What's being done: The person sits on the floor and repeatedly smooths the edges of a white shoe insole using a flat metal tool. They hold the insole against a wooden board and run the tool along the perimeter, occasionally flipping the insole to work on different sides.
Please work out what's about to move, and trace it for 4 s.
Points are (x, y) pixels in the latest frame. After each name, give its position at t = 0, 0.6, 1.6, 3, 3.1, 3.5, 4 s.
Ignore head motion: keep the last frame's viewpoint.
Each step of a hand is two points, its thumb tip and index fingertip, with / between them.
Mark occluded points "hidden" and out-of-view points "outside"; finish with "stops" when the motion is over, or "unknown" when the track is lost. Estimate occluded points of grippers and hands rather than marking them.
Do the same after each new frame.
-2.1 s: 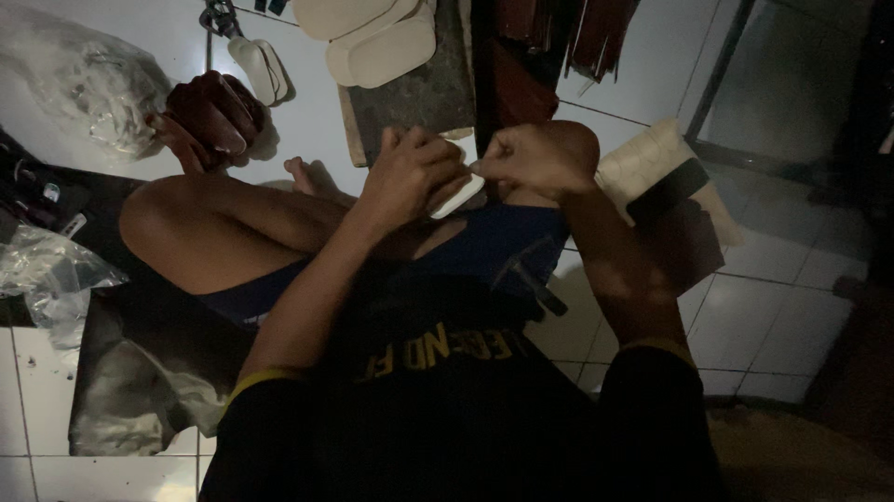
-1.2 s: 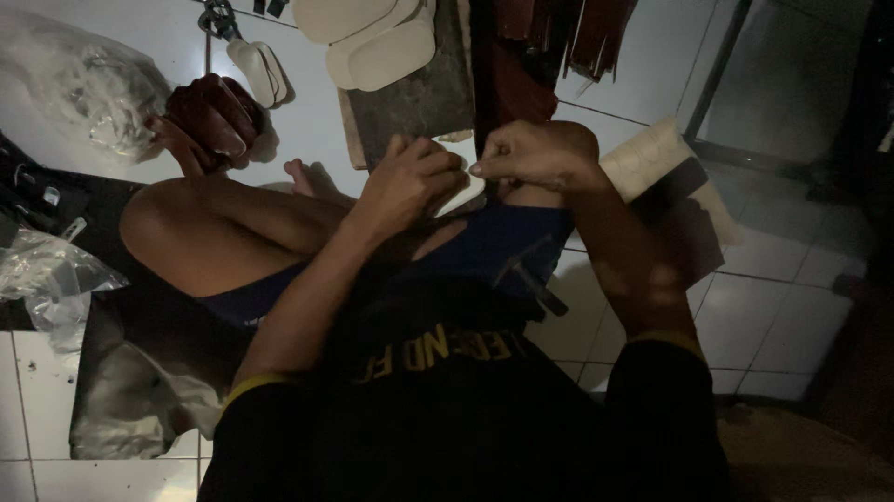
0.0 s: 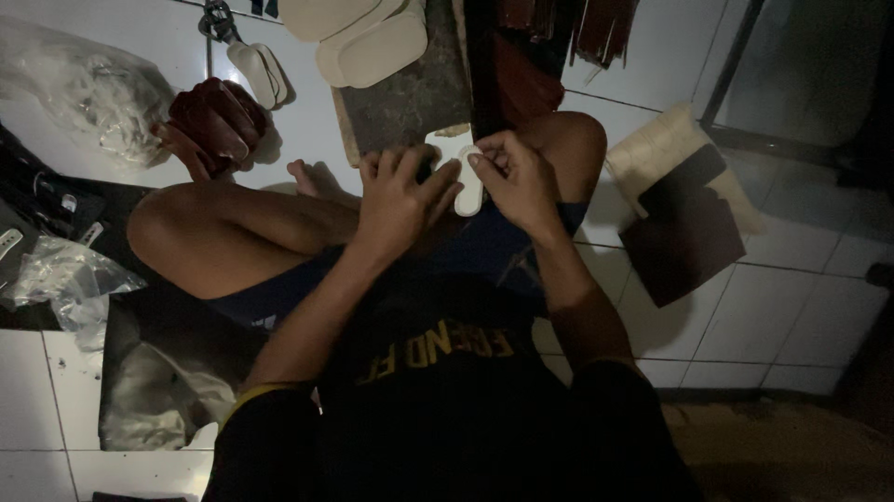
dark metal hammer: (525, 271) (525, 271) (486, 182) (488, 179) (489, 172) (514, 164) (523, 186)
left hand: (456, 187)/(456, 166) (459, 195)/(463, 180) (465, 214)/(464, 186) (465, 216)/(459, 197) stops
right hand: (471, 156)/(477, 149) (476, 161)/(479, 151) (482, 197)/(476, 167) (484, 188)/(490, 155) (483, 188)/(484, 161) (514, 172)/(523, 135) (510, 188)/(509, 167)

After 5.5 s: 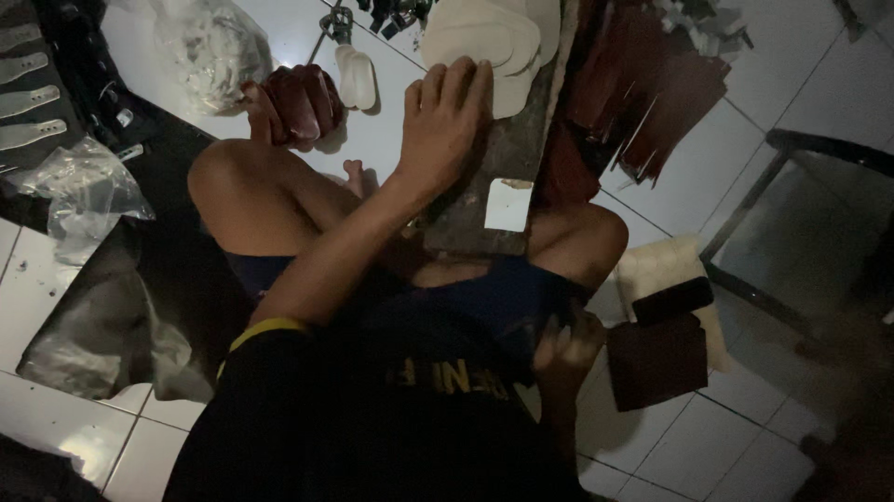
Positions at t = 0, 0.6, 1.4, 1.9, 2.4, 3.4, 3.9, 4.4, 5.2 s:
white oval insole: (468, 67) (510, 214) (503, 226) (511, 225) (529, 222) (526, 236) (530, 241) stops
left hand: (471, 112)/(483, 59) (482, 242)/(502, 229) (496, 224)/(503, 208) (481, 225)/(501, 215) (502, 230)/(517, 218) (505, 221)/(515, 213) (507, 231)/(512, 210) stops
right hand: (553, 322)/(573, 305) (551, 256)/(558, 241) (522, 221)/(524, 210) (529, 236)/(519, 217) (531, 206)/(525, 212) (529, 222)/(531, 219) (520, 220)/(530, 224) (519, 219)/(525, 220) (519, 223)/(526, 229)

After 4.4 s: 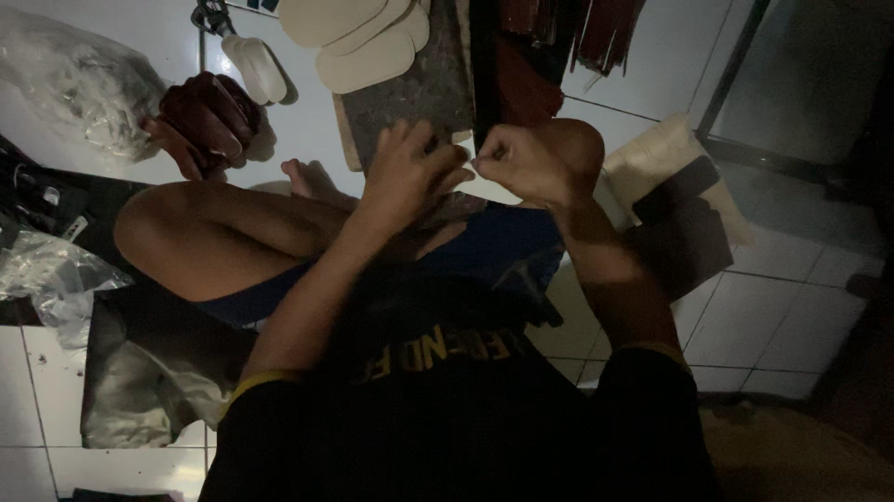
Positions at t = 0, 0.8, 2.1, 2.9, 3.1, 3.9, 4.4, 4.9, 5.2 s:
white oval insole: (487, 185) (489, 188) (484, 196) (476, 198) (473, 199) (469, 202) (463, 201) (458, 202) (455, 203)

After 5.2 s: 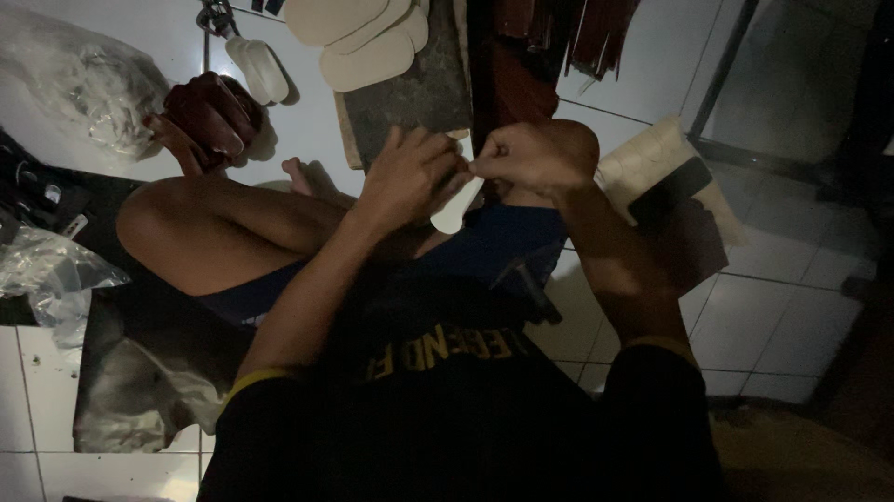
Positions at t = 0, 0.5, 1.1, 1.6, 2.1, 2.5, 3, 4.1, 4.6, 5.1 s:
white oval insole: (457, 202) (454, 198) (454, 194) (455, 192) (458, 192) (465, 182) (468, 177) (479, 166) (456, 172) (453, 174)
left hand: (465, 180)/(455, 166) (466, 182)/(457, 168) (463, 184)/(457, 171) (459, 185)/(456, 172) (451, 192)/(460, 177) (452, 189)/(461, 170) (461, 180)/(466, 166) (444, 176)/(462, 160) (439, 174)/(440, 155) (444, 177)/(437, 150)
right hand: (479, 172)/(490, 174) (469, 168)/(479, 171) (463, 166)/(478, 170) (467, 168)/(483, 169) (463, 169)/(482, 169) (480, 141)/(482, 157) (479, 141)/(483, 160) (509, 136)/(500, 151) (481, 152)/(483, 149) (464, 150)/(473, 144)

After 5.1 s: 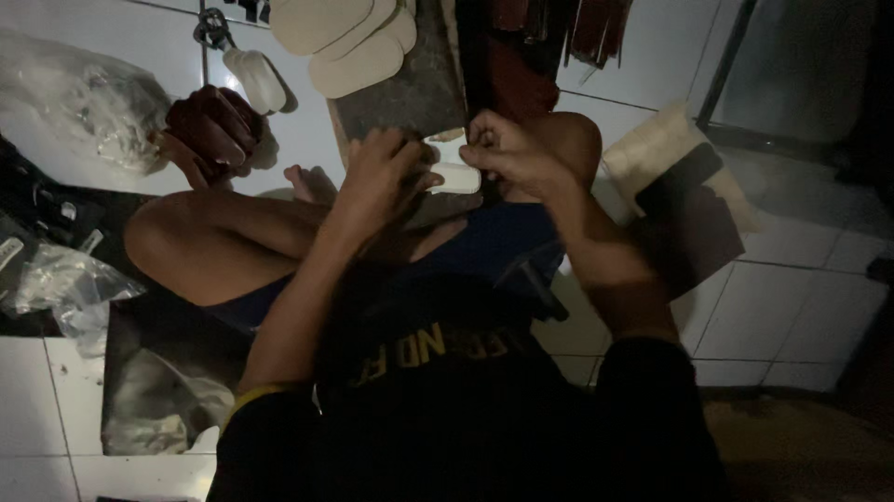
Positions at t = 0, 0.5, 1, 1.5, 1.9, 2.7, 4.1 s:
white oval insole: (450, 177) (451, 175) (451, 178) (456, 178) (469, 180) (472, 185) (479, 187)
left hand: (439, 182)/(430, 155) (440, 181)/(429, 148) (441, 176)/(429, 145) (445, 173)/(433, 142) (461, 179)/(449, 145) (460, 179)/(450, 147) (466, 178)/(448, 158)
right hand: (460, 152)/(471, 145) (451, 154)/(468, 141) (462, 144)/(468, 145) (464, 169)/(478, 150) (468, 162)/(474, 165) (473, 168)/(484, 168) (468, 162)/(478, 164)

